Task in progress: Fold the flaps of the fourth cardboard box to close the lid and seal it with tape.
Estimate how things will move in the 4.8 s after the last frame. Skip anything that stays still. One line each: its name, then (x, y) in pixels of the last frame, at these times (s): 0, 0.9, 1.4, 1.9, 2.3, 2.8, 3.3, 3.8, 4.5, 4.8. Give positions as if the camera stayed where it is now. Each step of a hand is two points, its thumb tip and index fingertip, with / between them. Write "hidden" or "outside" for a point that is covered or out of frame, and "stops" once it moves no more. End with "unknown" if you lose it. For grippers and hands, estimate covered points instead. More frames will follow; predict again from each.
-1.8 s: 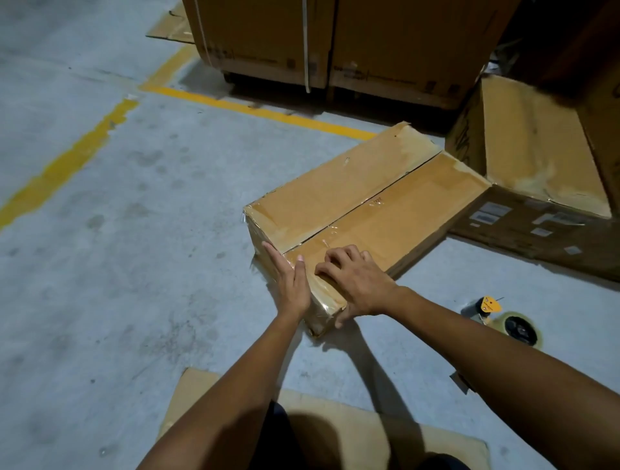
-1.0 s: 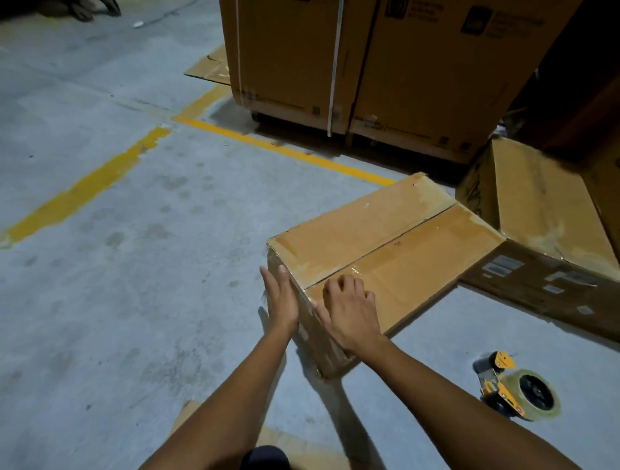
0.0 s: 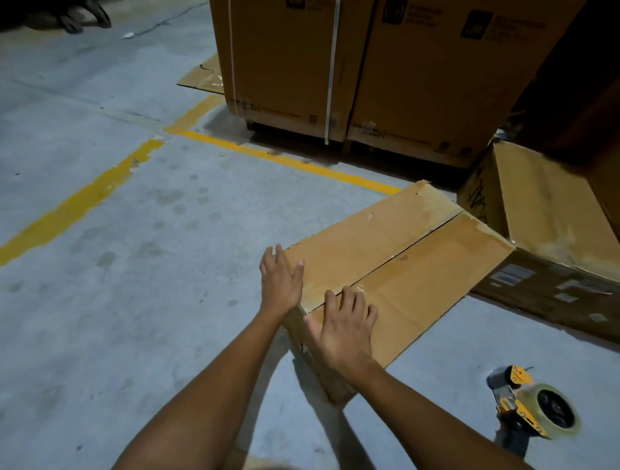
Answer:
brown cardboard box: (386, 273) (371, 295) (368, 299) (355, 273) (361, 283) (384, 284) (394, 288) (381, 291) (372, 273) (365, 264)
left hand: (299, 259)/(276, 245) (336, 250)/(312, 280) (334, 209)/(309, 194) (276, 221)/(244, 212) (264, 256)/(225, 254) (325, 340)/(317, 374) (369, 371)/(362, 398) (365, 388)/(357, 411) (411, 336)/(403, 357) (440, 342)/(432, 313)
right hand: (309, 316)/(332, 303) (412, 268)/(437, 258) (347, 271)/(374, 245) (338, 247)/(336, 227) (317, 323)/(300, 264) (412, 342)/(418, 312) (418, 364)/(422, 331) (417, 376)/(415, 341) (442, 375)/(432, 350) (484, 395)/(479, 381)

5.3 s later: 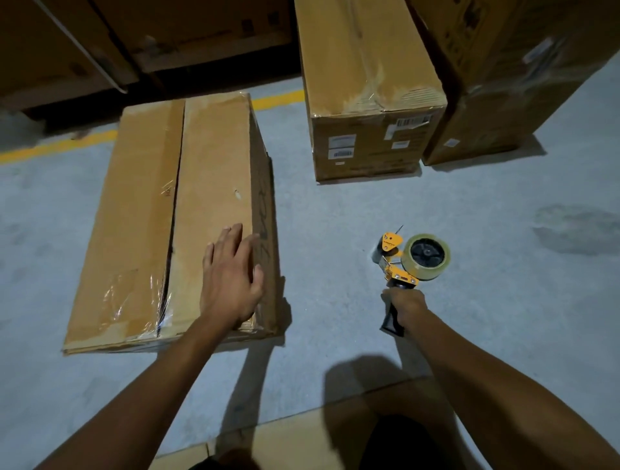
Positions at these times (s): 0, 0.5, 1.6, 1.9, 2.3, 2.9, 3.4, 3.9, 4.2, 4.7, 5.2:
brown cardboard box: (176, 221) (176, 224) (179, 234) (179, 234) (179, 234) (179, 234) (179, 234) (179, 234) (172, 241) (173, 221) (171, 227)
yellow and black tape dispenser: (407, 271) (363, 254) (76, 297) (68, 303) (91, 312) (91, 312) (84, 313) (110, 310) (102, 319) (164, 305) (213, 301)
left hand: (258, 265)/(255, 235) (268, 252)/(252, 226) (53, 345)/(53, 341) (32, 348)/(40, 340) (54, 357)/(51, 354) (44, 371)/(43, 355) (83, 376)/(83, 348) (75, 387)/(74, 339) (51, 404)/(82, 355) (115, 384)/(128, 343) (157, 372)/(164, 323)
right hand: (380, 297)/(390, 300) (352, 296)/(353, 296) (109, 333)/(105, 322) (96, 336)/(118, 324) (111, 340)/(130, 330) (109, 340)/(138, 328) (108, 341)/(138, 333) (142, 338)/(160, 334) (152, 336)/(155, 337) (206, 324)/(216, 318) (255, 319)/(270, 315)

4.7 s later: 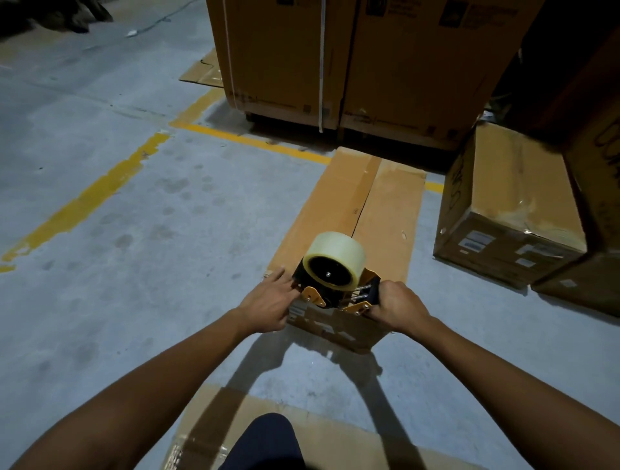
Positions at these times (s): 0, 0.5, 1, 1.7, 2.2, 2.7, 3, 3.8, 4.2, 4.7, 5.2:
brown cardboard box: (356, 231) (353, 234) (354, 242) (354, 243) (352, 245) (353, 242) (351, 237) stops
yellow and black tape dispenser: (335, 281) (371, 296) (400, 306) (420, 322) (431, 326) (466, 343) (469, 340) (450, 342) stops
left hand: (282, 314)/(299, 293) (316, 322)/(332, 292) (344, 328)/(359, 291) (382, 341)/(394, 316) (376, 345)/(396, 306) (406, 304)/(401, 299) (401, 311)/(400, 298) (407, 302)/(407, 292) (365, 295)/(364, 284) (365, 293)/(363, 284) (334, 279)/(333, 268)
right hand: (367, 308)/(378, 308) (407, 323)/(418, 327) (435, 337)/(446, 338) (467, 352)/(474, 351) (460, 370)/(476, 378) (467, 382)/(471, 386) (453, 360)/(456, 362) (431, 307)/(426, 305) (365, 312)/(365, 293) (364, 335)/(363, 290) (344, 310)/(349, 289)

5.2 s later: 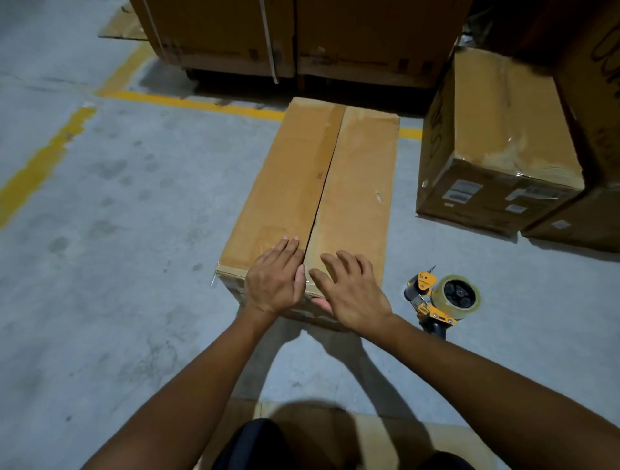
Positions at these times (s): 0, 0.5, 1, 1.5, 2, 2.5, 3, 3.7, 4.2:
brown cardboard box: (318, 208) (313, 214) (307, 216) (303, 214) (310, 213) (360, 246) outside outside outside
left hand: (300, 263)/(299, 249) (277, 257)/(274, 243) (261, 256)/(258, 237) (213, 243)/(226, 234) (235, 235)/(229, 238) (271, 216)/(275, 240) (435, 77)/(419, 113) (569, 43)/(545, 24) outside
right hand: (317, 297)/(320, 270) (294, 292)/(318, 271) (277, 287)/(306, 261) (271, 288)/(273, 258) (306, 277)/(326, 245) (435, 266)/(437, 267) outside outside outside

